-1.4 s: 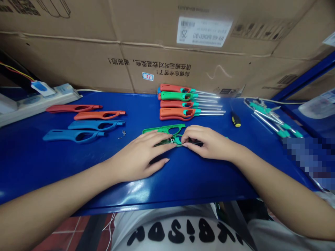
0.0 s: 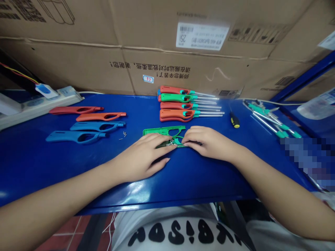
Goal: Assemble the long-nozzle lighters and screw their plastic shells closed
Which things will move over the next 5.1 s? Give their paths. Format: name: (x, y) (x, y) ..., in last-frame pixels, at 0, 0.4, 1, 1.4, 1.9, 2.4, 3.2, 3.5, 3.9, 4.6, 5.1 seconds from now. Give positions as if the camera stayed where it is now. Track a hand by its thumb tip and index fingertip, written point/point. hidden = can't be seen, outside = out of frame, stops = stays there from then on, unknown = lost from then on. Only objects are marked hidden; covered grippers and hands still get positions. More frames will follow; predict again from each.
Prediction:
green plastic shell half: (165, 131) (165, 131) (165, 131) (165, 131) (165, 131) (174, 124) (172, 142) stops
left hand: (167, 159)/(179, 148) (167, 159)/(179, 148) (167, 159)/(179, 148) (168, 159)/(179, 148) (166, 158)/(179, 149) (160, 138)/(169, 128) (163, 151)/(170, 140) (162, 150)/(169, 143) (163, 150)/(168, 143) (161, 151)/(166, 144) (167, 152)/(171, 147)
right hand: (185, 145)/(183, 147) (185, 145)/(183, 147) (184, 145)/(183, 147) (183, 146)/(182, 148) (191, 133)/(178, 134) (187, 131)/(188, 131) (180, 147)/(176, 138) (179, 150)/(176, 140) (178, 150)/(176, 140) (178, 151)/(175, 140) (179, 149)/(178, 147)

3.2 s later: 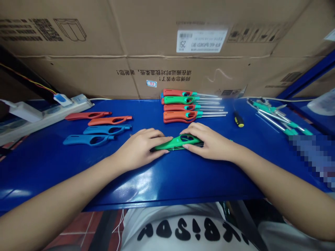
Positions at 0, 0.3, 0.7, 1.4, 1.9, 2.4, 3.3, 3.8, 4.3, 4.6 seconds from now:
green long-nozzle lighter: (179, 147) (179, 147) (179, 146) (179, 147) (179, 147) (178, 141) (178, 149) (178, 142) (168, 142) (164, 136)
green plastic shell half: (176, 142) (176, 144) (175, 144) (175, 144) (175, 144) (175, 140) (174, 149) (175, 141) (166, 141) (163, 136)
left hand: (168, 151)/(174, 140) (167, 150)/(173, 144) (167, 150)/(172, 143) (166, 151)/(171, 144) (171, 152)/(175, 147) (167, 146)/(170, 142) (174, 156)/(171, 151) (170, 149)/(170, 141) (168, 146)/(167, 141) (163, 140)/(161, 137)
right hand: (184, 147)/(180, 138) (183, 150)/(180, 141) (182, 150)/(180, 140) (182, 151)/(179, 141) (183, 149)/(182, 147) (188, 143)/(188, 142) (184, 151)/(178, 147) (188, 142)/(185, 139) (188, 142)/(186, 131) (204, 129)/(203, 123)

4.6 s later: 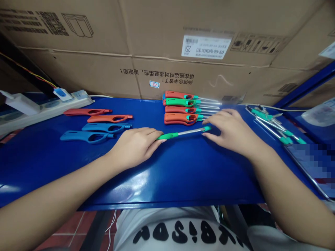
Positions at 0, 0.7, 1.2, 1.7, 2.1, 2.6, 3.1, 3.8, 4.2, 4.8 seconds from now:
green long-nozzle lighter: (164, 137) (172, 144) (172, 147) (172, 149) (172, 144) (174, 145) (175, 147) (186, 150) (190, 153) (181, 156)
green plastic shell half: (163, 137) (170, 144) (171, 146) (170, 148) (169, 144) (171, 144) (172, 146) (180, 149) (184, 152) (177, 156)
black and yellow screwdriver: (238, 124) (238, 124) (238, 124) (238, 124) (238, 124) (238, 124) (238, 124) (233, 118) (252, 99) (140, 133)
left hand: (164, 141)/(161, 138) (170, 150)/(170, 143) (170, 152)/(171, 147) (170, 152)/(171, 149) (168, 151)/(171, 139) (169, 152)/(160, 153) (169, 152)/(162, 149) (168, 152)/(172, 143) (169, 156)/(177, 146) (172, 162)/(174, 155)
right hand: (204, 132)/(203, 127) (187, 147)/(187, 144) (183, 147)/(183, 143) (182, 150)/(182, 150) (182, 146)/(180, 145) (189, 147)/(185, 147) (187, 149)/(185, 150) (221, 123)/(225, 122) (239, 101)/(236, 96) (147, 131)/(144, 128)

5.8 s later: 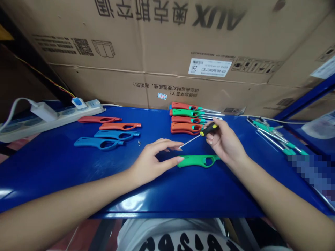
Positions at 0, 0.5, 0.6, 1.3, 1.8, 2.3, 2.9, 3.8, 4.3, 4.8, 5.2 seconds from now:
green long-nozzle lighter: (203, 161) (202, 159) (203, 160) (203, 159) (202, 160) (201, 160) (199, 160) (195, 161) (202, 162) (200, 163) (203, 162)
black and yellow screwdriver: (205, 131) (203, 134) (204, 133) (206, 134) (207, 136) (206, 134) (202, 137) (190, 133) (205, 141) (200, 139) (204, 140)
left hand: (182, 160)/(184, 146) (179, 158)/(182, 156) (179, 158)/(182, 157) (180, 158)/(179, 158) (181, 162)/(178, 164) (185, 173)/(186, 154) (181, 169)/(187, 157) (183, 171)/(185, 163) stops
right hand: (210, 115)/(210, 125) (207, 120)/(206, 127) (209, 119)/(207, 126) (211, 119)/(210, 126) (207, 133)/(204, 120) (199, 141)/(213, 114) (194, 146)/(205, 120) (186, 140)/(173, 115) (190, 143)/(187, 126) (195, 137)/(182, 118) (199, 136)/(188, 119)

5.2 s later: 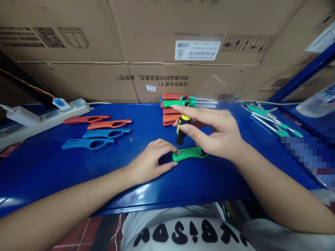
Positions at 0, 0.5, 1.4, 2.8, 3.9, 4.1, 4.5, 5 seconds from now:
green long-nozzle lighter: (195, 153) (195, 153) (195, 153) (194, 153) (194, 153) (192, 154) (188, 156) (190, 154)
black and yellow screwdriver: (182, 130) (189, 132) (185, 131) (185, 132) (185, 133) (190, 133) (186, 135) (184, 135)
right hand: (184, 127)/(171, 109) (179, 139)/(172, 123) (186, 131)/(169, 112) (186, 131)/(169, 112) (189, 131)/(169, 122) (177, 140)/(176, 128) (176, 142)/(170, 128) (181, 139)/(168, 123)

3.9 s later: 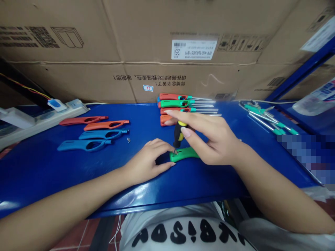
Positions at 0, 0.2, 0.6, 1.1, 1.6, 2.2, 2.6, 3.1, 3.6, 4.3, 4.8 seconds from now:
green long-nozzle lighter: (191, 153) (190, 154) (185, 155) (187, 154) (187, 155) (191, 152) (194, 152) (182, 113) (182, 105) (182, 109) (182, 114)
green plastic shell half: (187, 153) (187, 154) (183, 155) (184, 154) (185, 155) (184, 152) (189, 151) (177, 112) (178, 104) (179, 109) (179, 113)
black and yellow screwdriver: (179, 133) (184, 133) (181, 135) (178, 135) (176, 136) hidden (248, 107) (258, 122) stops
red long-nozzle lighter: (166, 121) (166, 121) (166, 121) (166, 121) (166, 121) (166, 121) (166, 121) (166, 121) (166, 121) (166, 121) (191, 125)
left hand: (174, 164)/(177, 155) (174, 163)/(177, 154) (174, 164)/(176, 154) (175, 164)/(177, 154) (174, 164)/(177, 154) (172, 168)/(176, 150) (174, 155)/(181, 150) (169, 117)/(173, 110) (169, 110)/(173, 106) (172, 109)/(176, 104) (172, 113)/(176, 106)
right hand: (185, 131)/(164, 122) (173, 140)/(172, 128) (172, 142)/(166, 128) (177, 139)/(163, 124) (180, 136)/(160, 125) (228, 91)/(231, 85) (240, 113)/(234, 108) (231, 108)/(229, 109) (225, 111)/(222, 113) (222, 110)/(219, 111) (193, 123)/(188, 111)

